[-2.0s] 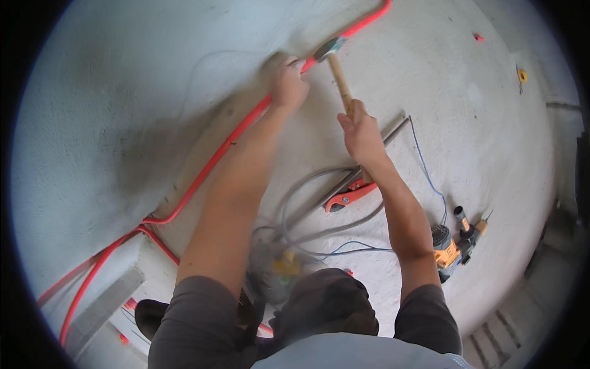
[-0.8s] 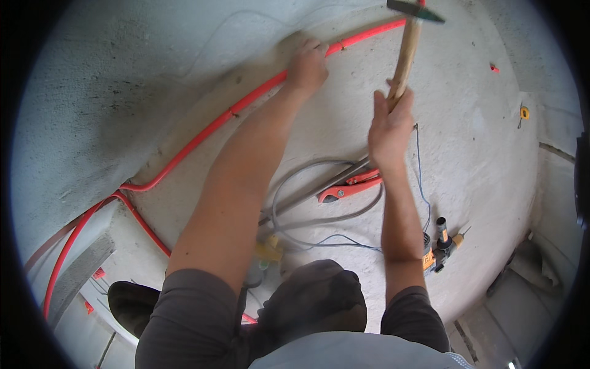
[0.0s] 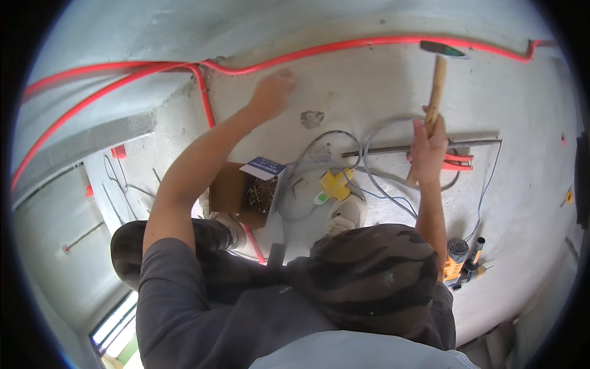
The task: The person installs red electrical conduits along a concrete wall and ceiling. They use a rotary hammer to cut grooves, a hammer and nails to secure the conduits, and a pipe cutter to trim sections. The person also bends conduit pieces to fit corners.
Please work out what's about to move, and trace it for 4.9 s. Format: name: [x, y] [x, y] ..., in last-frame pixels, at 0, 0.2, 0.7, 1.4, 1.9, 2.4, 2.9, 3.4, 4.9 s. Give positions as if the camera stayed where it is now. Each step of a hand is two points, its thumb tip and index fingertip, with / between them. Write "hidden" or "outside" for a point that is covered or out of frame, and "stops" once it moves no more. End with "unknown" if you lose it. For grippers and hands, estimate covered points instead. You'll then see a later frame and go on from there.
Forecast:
wooden-handled hammer: [436, 95] [391, 87] [247, 80] [291, 126] [273, 97] [262, 76] [259, 84] [245, 90] [370, 242]
long bent red conduit: [254, 68] [254, 68] [254, 68] [254, 68] [254, 68] [254, 68] [144, 94] [154, 97] hidden
small brass hook nail: hidden hidden hidden [234, 73] [235, 70] [240, 69] [153, 91] hidden hidden
left hand: [299, 90]/[307, 77] [333, 103]/[340, 91] [242, 112]/[245, 106] [242, 75]/[238, 73] [244, 73]/[235, 66] [246, 74]/[236, 66] [124, 69]/[114, 68] [122, 49]/[116, 54] unknown
right hand: [420, 120]/[426, 109] [384, 121]/[390, 107] [323, 122]/[334, 99] [280, 160]/[292, 150] [262, 127]/[273, 112] [249, 110]/[259, 96] [255, 114]/[262, 101] [260, 112]/[266, 100] [360, 266]/[374, 263]

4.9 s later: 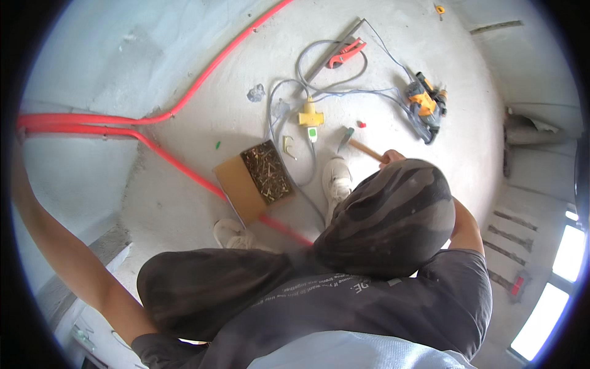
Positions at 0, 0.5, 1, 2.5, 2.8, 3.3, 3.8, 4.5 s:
wooden-handled hammer: [365, 149] hidden hidden [366, 166] stops
red pipe cutter: [346, 54] [335, 61] [351, 61] hidden hidden hidden hidden hidden
long bent red conduit: hidden [165, 122] [139, 126] hidden hidden hidden hidden hidden
right hand: [379, 165]/[384, 155] [346, 62]/[336, 47] [347, 74]/[348, 74] unknown

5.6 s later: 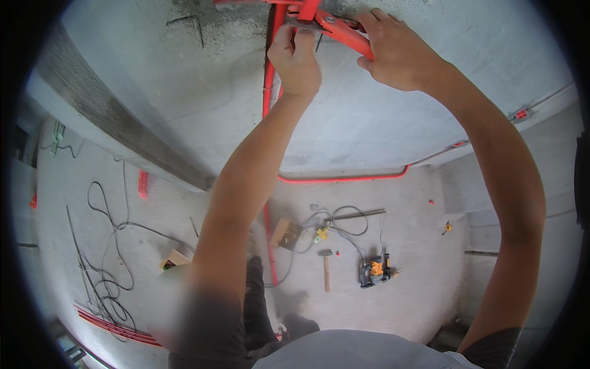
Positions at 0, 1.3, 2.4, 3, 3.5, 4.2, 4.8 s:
red pipe cutter: [337, 30] hidden [390, 259] [255, 72] [261, 69] [264, 62] [311, 184]
long bent red conduit: [288, 180] [302, 175] [284, 177] [287, 177] [288, 177] [289, 175] [287, 179]
straight red conduit offcut: [310, 7] hidden [344, 269] [324, 273] stops
left hand: [306, 29]/[306, 43] [371, 61]/[375, 27] [291, 64]/[283, 67] [287, 101]/[280, 91] [282, 105]/[281, 105] [296, 93]/[287, 83] [274, 128]/[276, 123]
right hand: [366, 55]/[361, 24] [418, 70]/[419, 76] [377, 255]/[376, 258] [283, 70]/[281, 32] [289, 74]/[283, 38] [290, 62]/[287, 40] [317, 186]/[315, 171]

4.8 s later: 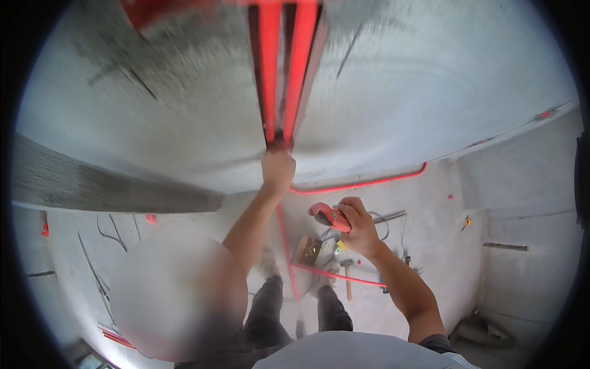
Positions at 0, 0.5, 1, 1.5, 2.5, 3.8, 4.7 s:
wooden-handled hammer: [348, 278] [348, 278] [348, 278] [348, 278] [354, 271] [332, 206] [284, 189]
red pipe cutter: [332, 218] [338, 237] [348, 235] [359, 243] [374, 229] stops
long bent red conduit: [302, 192] [291, 188] stops
small brass hook nail: hidden hidden hidden hidden [333, 224] [278, 177] [278, 175]
left hand: [283, 152]/[285, 146] [283, 154]/[278, 141] [305, 247]/[307, 244] [326, 247]/[328, 244] [331, 228]/[331, 227] [284, 171]/[278, 169] [286, 167]/[277, 170]
right hand: [340, 224]/[337, 210] [339, 247]/[344, 236] [344, 246]/[352, 236] [353, 251]/[365, 247] [351, 268]/[357, 263] [335, 217]/[337, 216] [303, 194]/[303, 187]

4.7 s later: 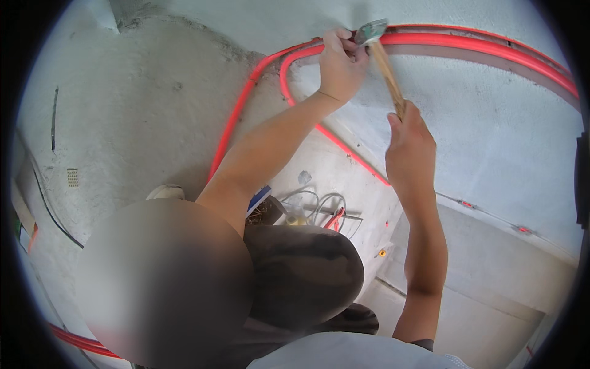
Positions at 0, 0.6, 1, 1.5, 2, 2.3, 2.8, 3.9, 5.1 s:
wooden-handled hammer: [389, 78] [409, 86] [445, 96] [372, 87] [352, 131] [353, 132] [367, 90] [375, 234] [324, 254]
left hand: [363, 49]/[346, 35] [342, 55]/[349, 39] [338, 55]/[350, 42] [330, 61]/[345, 41] [324, 73]/[341, 45] [321, 69]/[341, 44] [324, 69]/[341, 42] [277, 156]/[277, 150] [364, 189]/[365, 187]
right hand: [392, 120]/[404, 109] [394, 124]/[406, 111] [404, 133]/[421, 118] [379, 119]/[388, 106] [346, 147]/[363, 145] [358, 132]/[371, 136] [364, 123]/[372, 127] [351, 249]/[356, 253] [297, 257]/[299, 258]

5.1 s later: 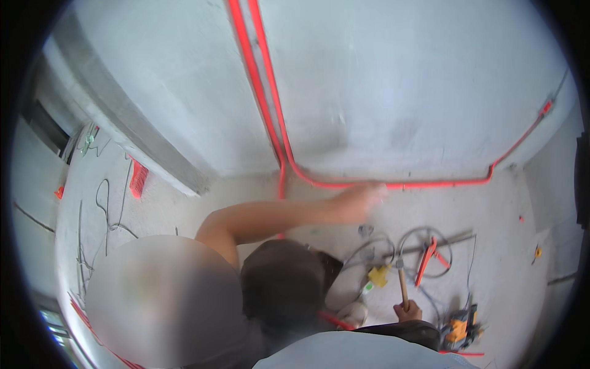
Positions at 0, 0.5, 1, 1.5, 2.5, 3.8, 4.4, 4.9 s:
wooden-handled hammer: [404, 288] [440, 177] outside outside hidden hidden hidden outside
long bent red conduit: [311, 182] [311, 182] [299, 179] [295, 178] stops
small brass hook nail: [380, 191] outside outside outside outside stops
left hand: [374, 201]/[377, 200] outside outside outside unknown
right hand: [396, 307]/[402, 308] [431, 206]/[436, 215] outside outside outside unknown

